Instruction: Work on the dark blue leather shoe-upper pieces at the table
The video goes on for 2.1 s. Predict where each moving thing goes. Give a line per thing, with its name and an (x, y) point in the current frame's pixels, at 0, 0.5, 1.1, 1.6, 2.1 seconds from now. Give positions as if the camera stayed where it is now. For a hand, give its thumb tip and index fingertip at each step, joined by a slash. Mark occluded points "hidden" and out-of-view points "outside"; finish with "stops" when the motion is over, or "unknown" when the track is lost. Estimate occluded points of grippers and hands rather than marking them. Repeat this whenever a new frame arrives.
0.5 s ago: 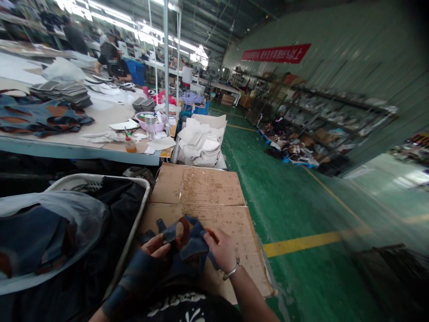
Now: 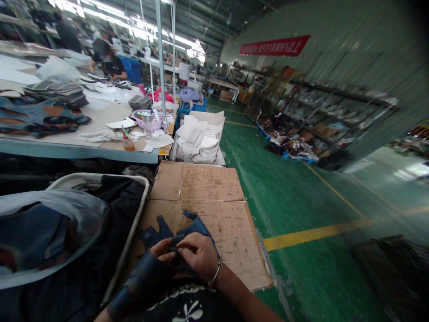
right hand: (181, 250)/(177, 248) (181, 256)/(179, 254) stops

